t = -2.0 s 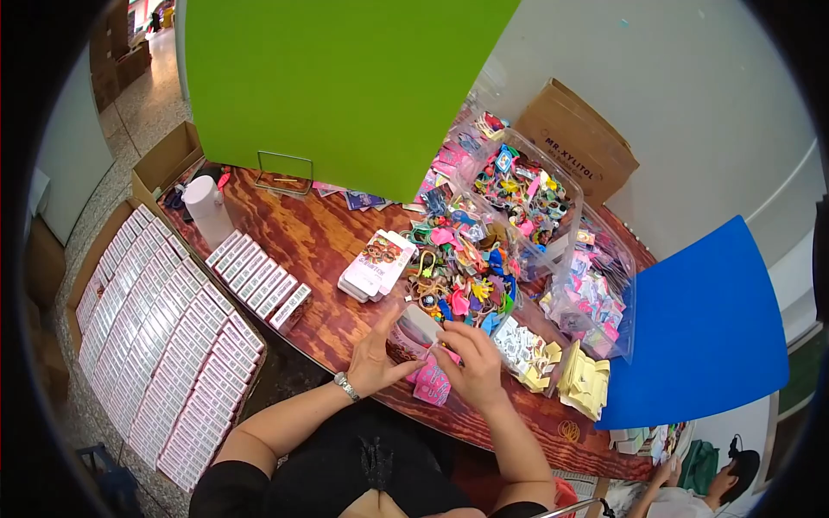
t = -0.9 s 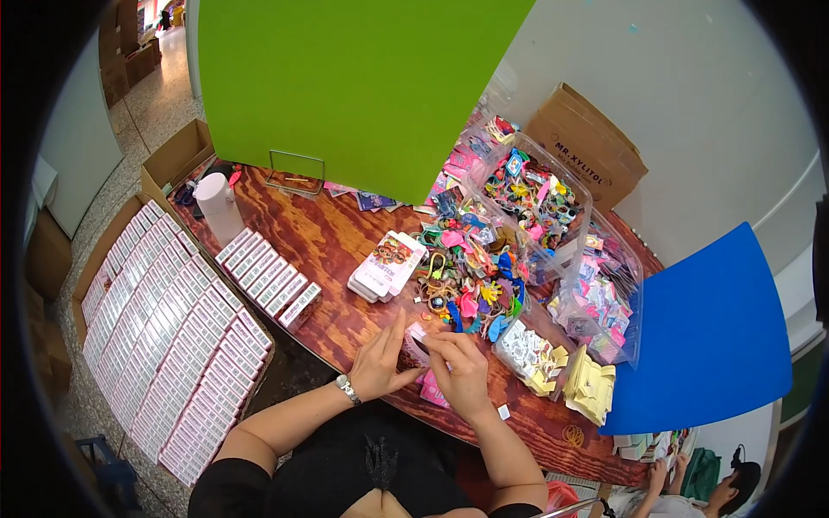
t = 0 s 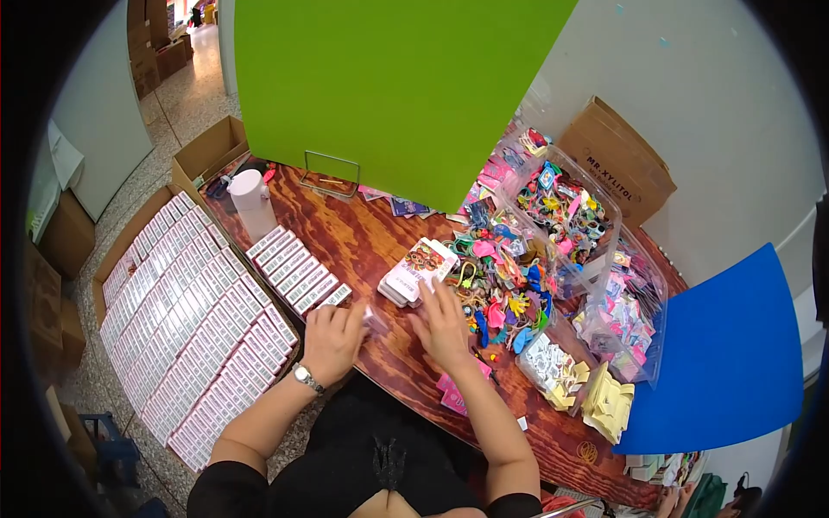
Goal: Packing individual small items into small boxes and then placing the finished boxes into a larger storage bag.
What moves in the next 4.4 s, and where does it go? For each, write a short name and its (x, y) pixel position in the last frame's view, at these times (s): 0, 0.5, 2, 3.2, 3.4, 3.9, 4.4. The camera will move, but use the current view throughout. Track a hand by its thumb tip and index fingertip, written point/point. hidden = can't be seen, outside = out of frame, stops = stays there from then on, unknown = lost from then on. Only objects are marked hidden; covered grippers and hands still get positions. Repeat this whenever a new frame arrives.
small pink printed box: (367, 320) (331, 302) (334, 318) stops
small pink printed box: (420, 268) (417, 269) (419, 326) (414, 335) (420, 333) (415, 348) (419, 343)
left hand: (363, 331)/(363, 304) (355, 322)/(350, 281) (422, 353)/(407, 299) (423, 357)/(398, 296) (426, 357)/(405, 294) (431, 377)/(422, 314) (422, 369)/(413, 324)
right hand: (412, 315)/(419, 287) (415, 302)/(412, 283) (429, 348)/(433, 334) (429, 352)/(432, 329) (434, 352)/(441, 327) (443, 344)/(439, 329) (478, 362)/(485, 355)

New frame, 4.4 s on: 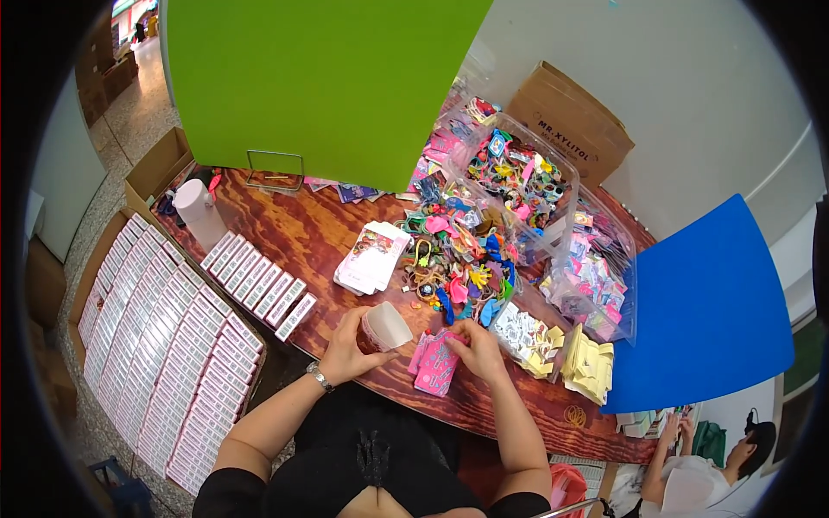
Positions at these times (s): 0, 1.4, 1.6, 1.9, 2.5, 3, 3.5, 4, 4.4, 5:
small pink printed box: (383, 330) (385, 327) (389, 322) (385, 322) (380, 322) (387, 316) (390, 319) (405, 329) (409, 333) (403, 337)
pink printed card: (438, 363) (383, 322) (387, 318) (381, 318) (376, 319) (384, 317) (393, 315) (412, 326) (417, 331) (411, 334)
tan stretchy cord toy: hidden (428, 276) (440, 268) (422, 283) (421, 273) (408, 278) hidden hidden hidden hidden
left hand: (392, 355)/(376, 311) (387, 353)/(367, 307) (395, 347)/(373, 305) (389, 348)/(368, 308) (387, 349)/(363, 308) (395, 338)/(370, 303) (391, 341)/(373, 294) (402, 350)/(395, 302) (405, 356)/(400, 308) (401, 359)/(395, 311)
right hand: (449, 340)/(454, 332) (439, 267)/(444, 264) (457, 260)/(463, 260) (432, 281)/(435, 274) (433, 276)/(433, 266) (418, 280)/(417, 270) (472, 284)/(472, 265) (508, 338)/(517, 330) (513, 332)/(519, 327) (528, 322)/(534, 318)

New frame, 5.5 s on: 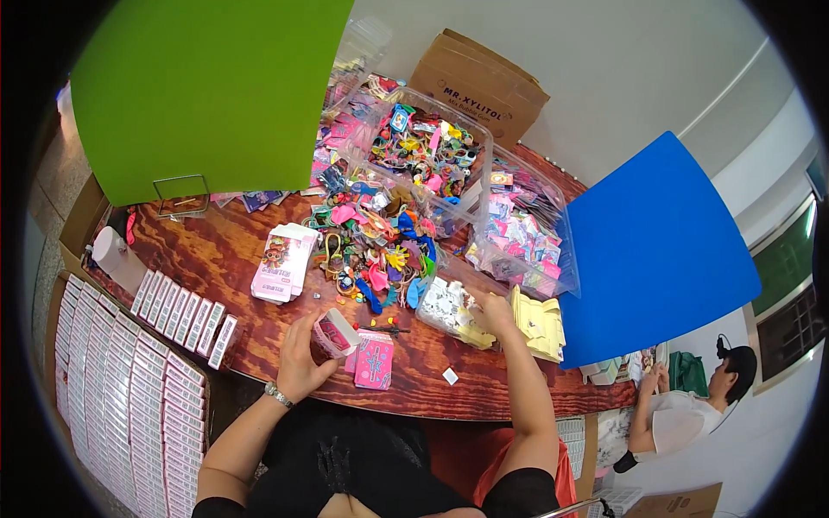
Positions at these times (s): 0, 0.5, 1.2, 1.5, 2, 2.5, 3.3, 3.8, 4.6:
small pink printed box: (335, 337) (337, 338) (335, 330) (321, 304) (296, 314) (298, 321) (311, 331) (316, 344) (312, 338)
pink printed card: (335, 335) (336, 335) (319, 323) (312, 318) (300, 309) (298, 318) hidden hidden hidden
right hand: (473, 309)/(471, 295) (467, 299)/(471, 294) (345, 329)/(339, 312) (342, 335)/(338, 325) (339, 365)/(335, 354) (342, 381)/(337, 372) (333, 341)/(327, 322) (334, 341)/(329, 327) (328, 337)/(317, 326)

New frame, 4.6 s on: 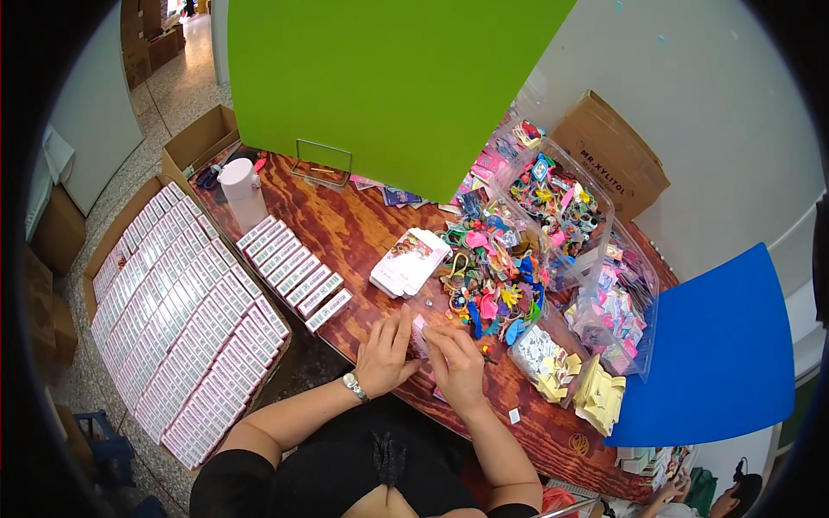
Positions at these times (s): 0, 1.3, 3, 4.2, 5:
small pink printed box: (418, 338) (332, 302) (343, 327) stops
small pink printed box: (409, 262) (408, 260) (412, 329) (414, 331) (426, 336)
left hand: (416, 362)/(405, 306) (358, 329)/(356, 290) (416, 354)/(408, 301) (415, 353)/(400, 295) (426, 361)/(419, 300)
right hand: (434, 343)/(430, 330) (393, 299)/(395, 275) (431, 336)/(430, 322) (433, 340)/(436, 320) (437, 338)/(446, 314)

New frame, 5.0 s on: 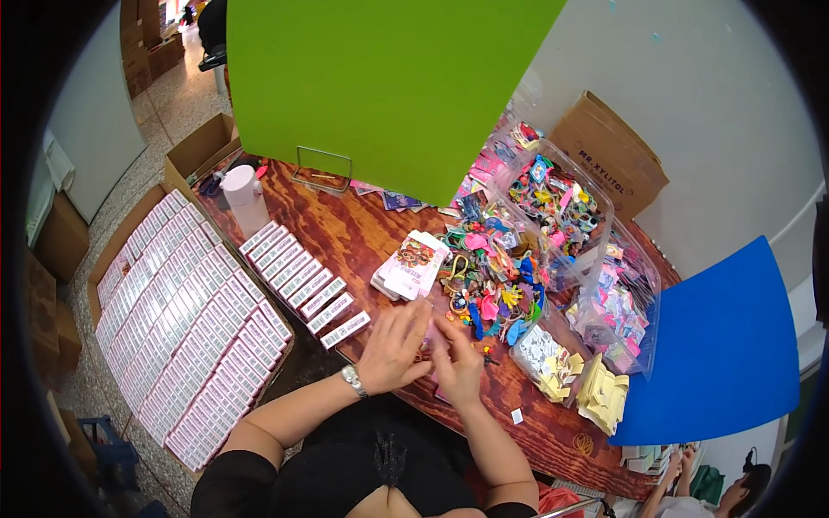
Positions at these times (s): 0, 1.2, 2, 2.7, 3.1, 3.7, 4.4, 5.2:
pink printed card: hidden (461, 374) (435, 340) (426, 333) (426, 335) hidden hidden hidden
pink plastic mustache toy: (488, 308) (488, 308) (488, 308) (489, 303) (525, 278) (433, 325) (425, 321) (431, 334)
left hand: (427, 361)/(419, 300) (425, 366)/(420, 315) (419, 363)/(415, 323) (420, 358)/(407, 314) (420, 361)/(406, 318) (420, 355)/(409, 314) stops
right hand: (438, 337)/(445, 314) (474, 362)/(485, 358) (454, 349)/(454, 339) (497, 304)/(501, 301) (537, 283)/(537, 281) (455, 332)/(454, 328) (445, 335)/(444, 321) (509, 324)/(509, 320)

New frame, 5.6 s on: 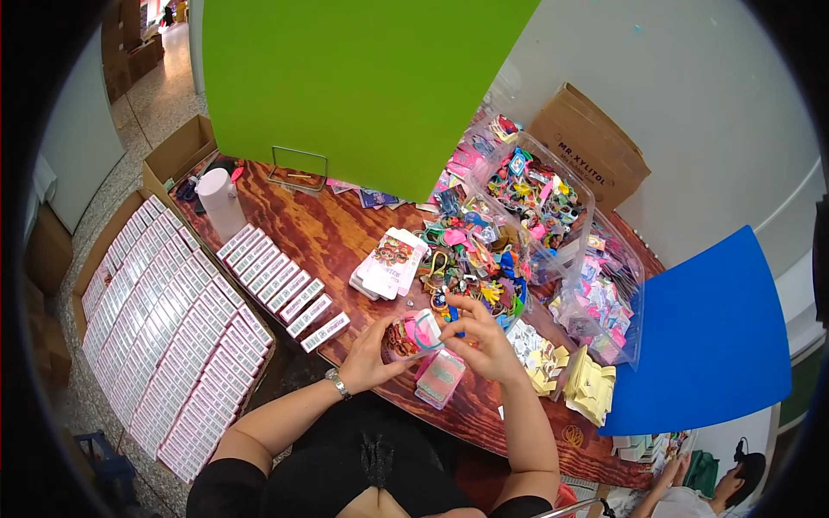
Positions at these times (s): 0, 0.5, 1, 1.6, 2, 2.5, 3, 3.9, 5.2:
small pink printed box: (409, 335) (405, 342) (413, 348) (416, 348) (419, 349) (423, 349) (434, 345) (427, 350) (534, 363)
small yellow paper packets: hidden hidden hidden hidden hidden (537, 359) (492, 331) (548, 342) (548, 334)
left hand: (410, 363)/(397, 316) (400, 365)/(395, 319) (406, 368)/(402, 323) (407, 369)/(404, 323) (408, 371)/(406, 325) (411, 371)/(409, 325) (425, 366)/(417, 324) (420, 371)/(412, 328) (512, 389)/(539, 346)
right hand: (448, 342)/(445, 336) (441, 351)/(433, 337) (513, 347)/(520, 343) (547, 346)/(551, 341) (532, 358)/(534, 350) (533, 357)/(539, 351) (506, 329)/(507, 320) (555, 340)/(552, 338) (556, 333)/(552, 337)

